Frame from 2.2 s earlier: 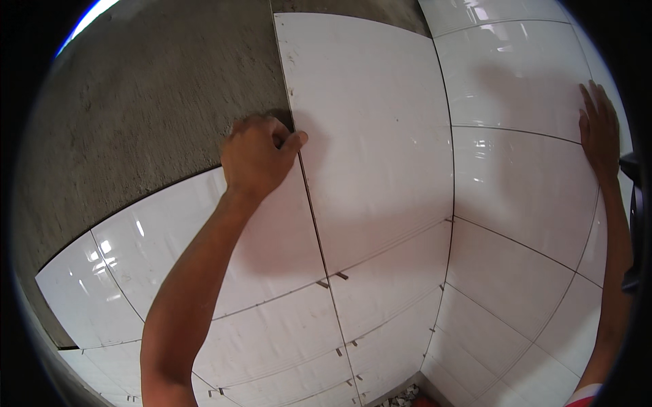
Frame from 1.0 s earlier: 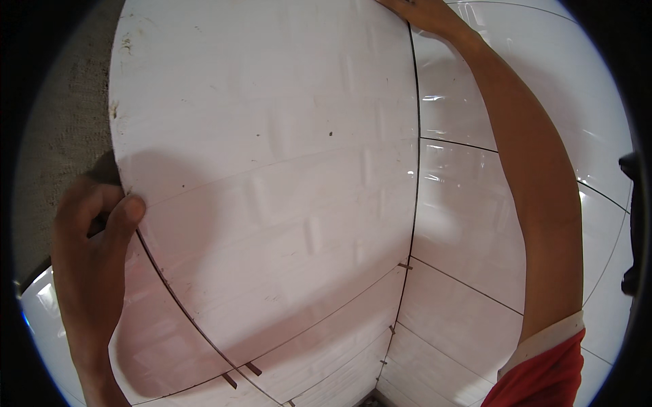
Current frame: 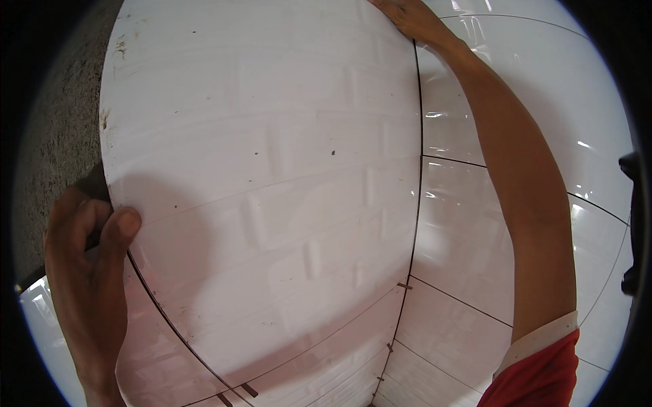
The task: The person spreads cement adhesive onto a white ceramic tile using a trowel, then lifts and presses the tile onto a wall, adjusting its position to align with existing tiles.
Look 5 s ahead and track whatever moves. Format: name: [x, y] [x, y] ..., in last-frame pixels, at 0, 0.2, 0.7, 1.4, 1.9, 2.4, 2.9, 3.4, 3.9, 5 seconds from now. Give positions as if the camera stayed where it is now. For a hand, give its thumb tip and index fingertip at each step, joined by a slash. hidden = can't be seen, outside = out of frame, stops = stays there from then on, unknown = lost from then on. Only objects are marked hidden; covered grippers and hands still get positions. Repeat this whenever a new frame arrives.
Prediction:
left hand: [128, 205]/[109, 242] [128, 204]/[109, 241] [126, 204]/[109, 239] [126, 204]/[107, 227] [130, 204]/[113, 225] [138, 217]/[122, 235] [142, 214]/[126, 233] [141, 213]/[125, 237] [137, 218]/[123, 235] [146, 215]/[140, 217]
right hand: outside/[375, 6] outside/[374, 7] outside/[379, 6] outside/[381, 5] outside/[384, 8] [392, 21]/[407, 24] [394, 33]/[403, 27] [393, 30]/[405, 26] [396, 28]/[410, 24] [371, 26]/[380, 10]

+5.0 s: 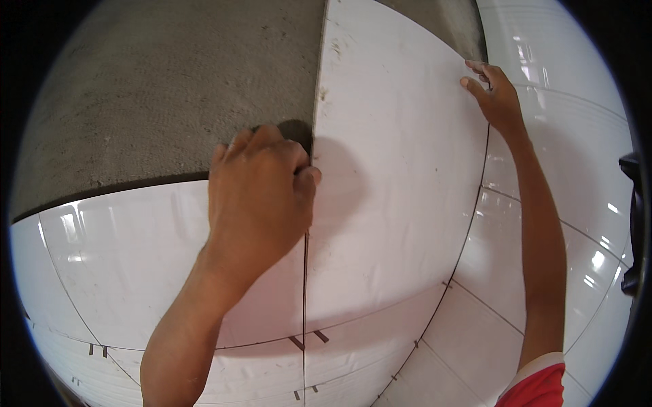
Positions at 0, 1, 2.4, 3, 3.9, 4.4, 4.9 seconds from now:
large white ceramic tile: [399, 178] [353, 176] [366, 176] [391, 179] [394, 175] stops
left hand: [303, 175]/[293, 174] [286, 165]/[265, 172] [297, 173]/[277, 176] [310, 172]/[296, 178] [305, 159]/[295, 168] [309, 162]/[295, 167] [311, 160]/[295, 165]
right hand: [464, 80]/[469, 66] [443, 197]/[455, 181] [452, 200]/[462, 182] [461, 201]/[467, 184] stops

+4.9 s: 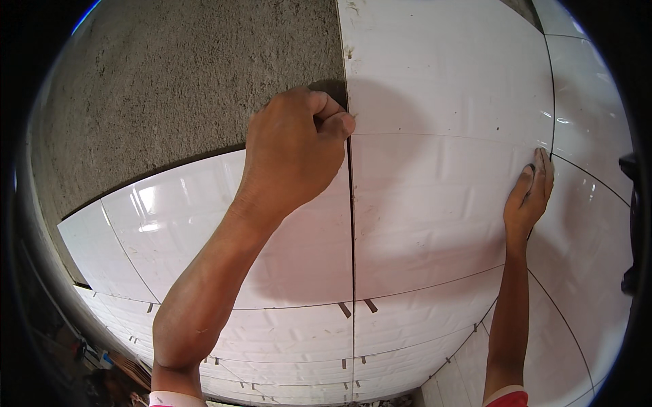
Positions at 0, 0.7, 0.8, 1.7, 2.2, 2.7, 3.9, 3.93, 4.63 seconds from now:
large white ceramic tile: [456, 137] [457, 137] [455, 139] [484, 151] [484, 151] hidden hidden hidden hidden
left hand: [349, 122]/[334, 129] [350, 123]/[336, 125] [355, 126]/[338, 132] [296, 262]/[287, 246] outside outside outside outside outside

